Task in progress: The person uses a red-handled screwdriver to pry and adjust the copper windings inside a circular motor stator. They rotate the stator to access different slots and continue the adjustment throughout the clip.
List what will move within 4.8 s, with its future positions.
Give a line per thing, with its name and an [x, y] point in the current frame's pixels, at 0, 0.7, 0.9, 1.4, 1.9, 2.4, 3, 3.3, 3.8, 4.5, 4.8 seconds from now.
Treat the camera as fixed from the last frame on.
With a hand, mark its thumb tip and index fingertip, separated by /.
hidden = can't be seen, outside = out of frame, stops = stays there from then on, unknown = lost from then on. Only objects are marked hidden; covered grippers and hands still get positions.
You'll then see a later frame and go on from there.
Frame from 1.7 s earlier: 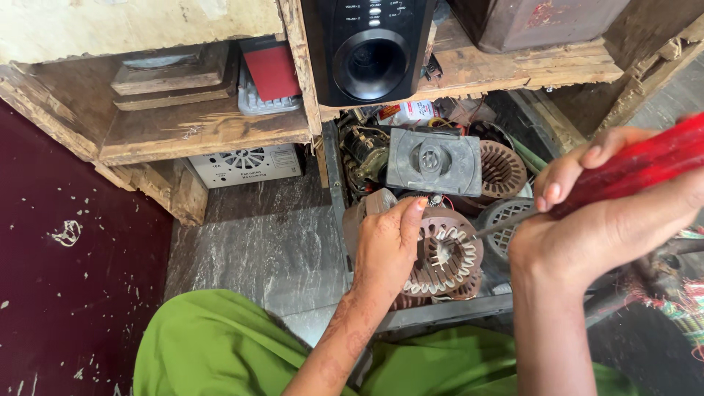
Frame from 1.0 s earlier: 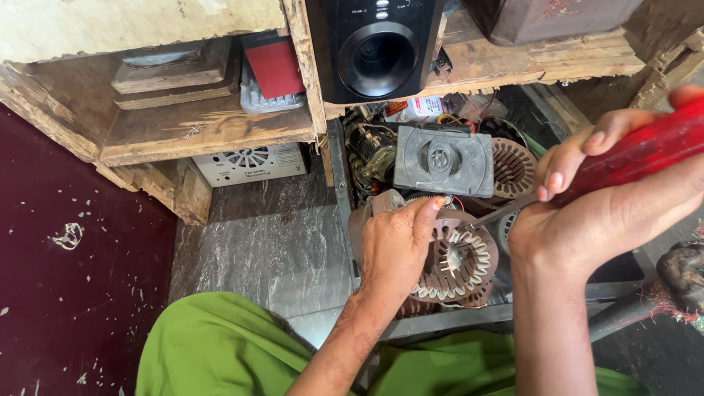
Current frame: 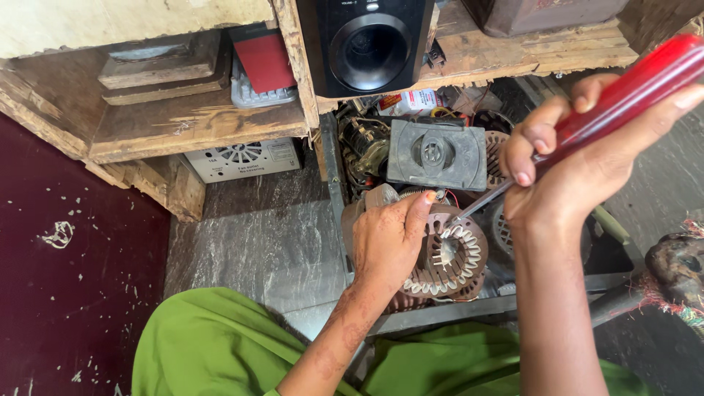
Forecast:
red-handled screwdriver: [583, 130] [562, 142] [589, 137] [586, 131] [575, 132] [563, 132] [551, 125] [554, 117] [542, 114] [536, 113] [549, 117]
left hand: [430, 195]/[431, 197] [431, 192]/[431, 198] [429, 193]/[430, 202] [431, 194]/[432, 199] [432, 195]/[435, 200] [431, 196]/[433, 198] [433, 198]/[435, 198] [432, 197]/[433, 203] [421, 198]/[431, 209] [423, 199]/[430, 212] [430, 196]/[435, 204]
right hand: outside/[573, 127] [685, 123]/[554, 143] [684, 142]/[570, 141] [692, 125]/[590, 129] outside/[584, 119] [671, 134]/[552, 133] outside/[543, 143] [663, 100]/[545, 120] [677, 95]/[527, 131] [663, 74]/[526, 139] [673, 92]/[542, 138]

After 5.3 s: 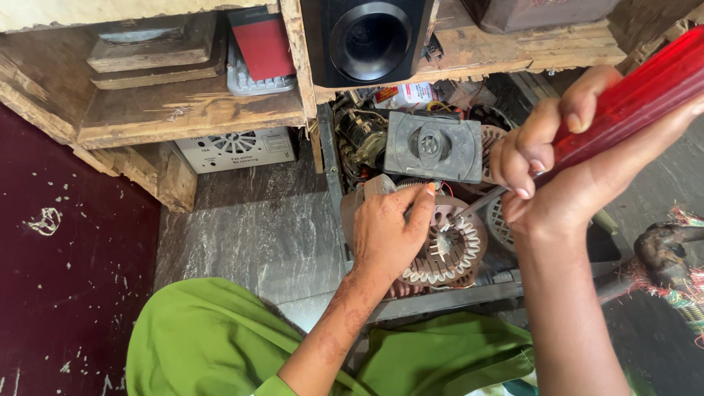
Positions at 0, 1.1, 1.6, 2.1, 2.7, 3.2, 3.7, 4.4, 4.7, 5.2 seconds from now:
red-handled screwdriver: [594, 134] [611, 212] [506, 157] [505, 157] [508, 156] [496, 154] stops
left hand: [432, 189]/[432, 190] [431, 189]/[432, 191] [448, 227]/[441, 193] [446, 224]/[438, 193] [437, 225]/[441, 170] [434, 222]/[443, 175] [428, 225]/[439, 191] [423, 225]/[435, 192] [431, 223]/[429, 197] [430, 224]/[418, 195]
right hand: outside/[585, 118] outside/[618, 204] [494, 162]/[508, 155] [483, 169]/[491, 162] [483, 169]/[492, 156] [475, 175]/[482, 175] stops

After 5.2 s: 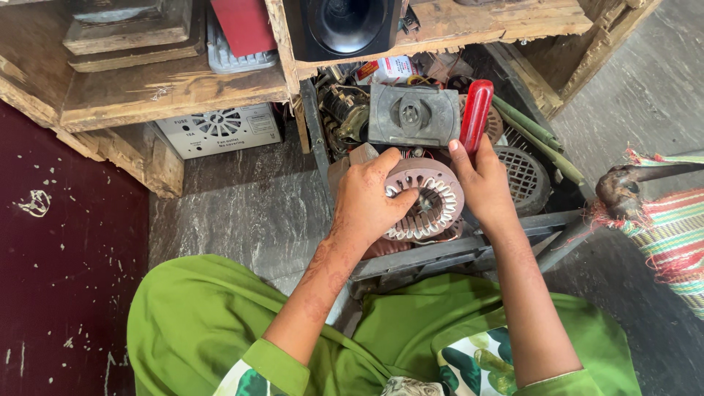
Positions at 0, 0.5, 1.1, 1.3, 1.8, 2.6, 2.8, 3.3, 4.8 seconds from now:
red-handled screwdriver: [474, 123] [474, 121] [473, 121] [473, 121] [473, 125] [600, 141] [624, 134] [593, 152] [588, 207]
left hand: [414, 190]/[402, 163] [414, 189]/[402, 160] [421, 187]/[418, 145] [426, 189]/[419, 147] [441, 177]/[418, 165] [437, 200]/[419, 161] [429, 188]/[423, 161] [426, 188]/[421, 163] [420, 185]/[412, 162]
right hand: [453, 144]/[461, 144] [452, 143]/[461, 142] [451, 143]/[461, 141] [451, 143]/[461, 142] [453, 145]/[460, 146] [593, 141]/[555, 142] [653, 155]/[597, 143] [608, 168]/[556, 160] [584, 206]/[550, 189]

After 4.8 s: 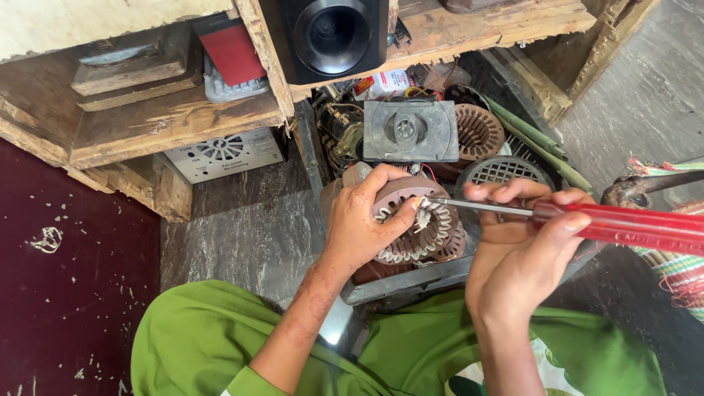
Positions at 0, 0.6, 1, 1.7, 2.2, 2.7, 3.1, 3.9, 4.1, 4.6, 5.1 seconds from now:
red-handled screwdriver: [594, 222] [590, 215] [584, 224] [585, 218] [579, 223] [571, 227] [571, 244] [535, 304] [539, 301] [571, 257] [586, 211]
left hand: [417, 203]/[407, 179] [416, 206]/[406, 181] [409, 204]/[403, 183] [421, 211]/[411, 179] [423, 209]/[415, 180] [422, 210]/[414, 178] [424, 222]/[417, 172] [421, 214]/[419, 168] [402, 194]/[413, 168] [404, 189]/[414, 174] [412, 200]/[417, 179]
right hand: [588, 223]/[552, 203] [582, 216]/[547, 199] [557, 227]/[537, 204] [580, 219]/[546, 199] [564, 235]/[545, 205] [543, 226]/[537, 206] [534, 232]/[529, 215] [493, 278]/[518, 258] [494, 273]/[514, 257] [544, 243]/[535, 222] [580, 198]/[536, 199]

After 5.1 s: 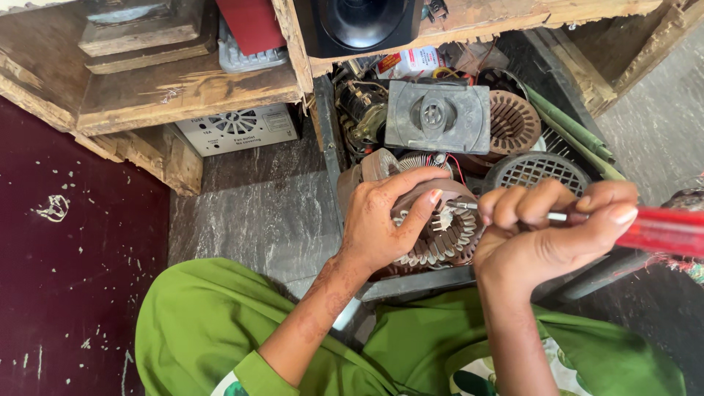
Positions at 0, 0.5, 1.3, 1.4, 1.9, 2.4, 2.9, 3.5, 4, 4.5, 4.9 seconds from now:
red-handled screwdriver: [640, 229] [630, 146] [620, 113] [616, 105] [573, 71] [546, 69] [584, 81] [613, 109] [617, 153] [612, 180] [593, 191]
left hand: [436, 195]/[443, 173] [444, 209]/[443, 171] [446, 216]/[446, 170] [446, 216]/[447, 170] [458, 215]/[447, 169] [455, 213]/[447, 171] [451, 213]/[447, 171] [452, 215]/[448, 173] [450, 217]/[446, 173] [447, 210]/[444, 167] [448, 210]/[445, 166]
right hand: [638, 215]/[579, 207] [620, 139]/[567, 158] [616, 103]/[562, 133] [605, 98]/[555, 130] [565, 71]/[528, 110] [522, 71]/[504, 104] [561, 86]/[530, 122] [606, 111]/[553, 137] [661, 148]/[589, 160] [590, 162]/[582, 158] [543, 168]/[568, 162]

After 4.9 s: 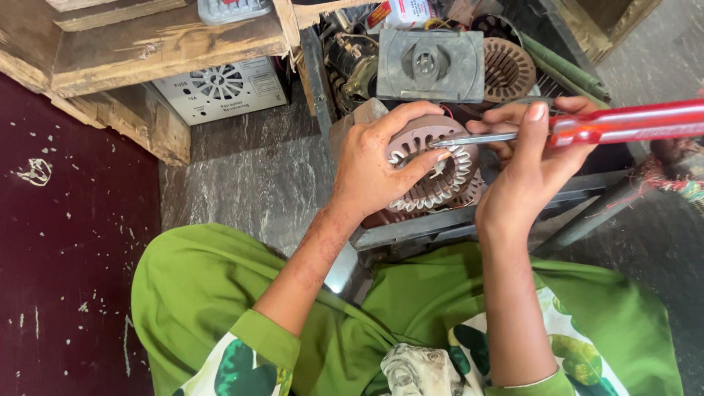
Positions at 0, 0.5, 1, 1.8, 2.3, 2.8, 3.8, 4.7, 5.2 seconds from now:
red-handled screwdriver: [588, 129] [572, 143] [559, 144] [603, 203] [605, 204] [602, 207] [580, 216] [577, 216] [574, 219]
round motor stator with white slot liners: [429, 164] [426, 165] [427, 167] [428, 168] [424, 169] [420, 171] [411, 171] stops
left hand: [443, 157]/[439, 111] [438, 156]/[437, 105] [439, 158]/[435, 110] [441, 160]/[435, 114] [432, 138]/[436, 118] [437, 131]/[439, 130] [452, 138]/[440, 140] [447, 139]/[435, 141] [448, 138]/[421, 130]
right hand: [538, 107]/[563, 102] [503, 117]/[523, 103] [520, 117]/[483, 126] [564, 159]/[521, 157] [573, 158]/[523, 170] [569, 162]/[520, 176] [525, 150]/[503, 171] [522, 148]/[495, 169] [516, 148]/[489, 163]

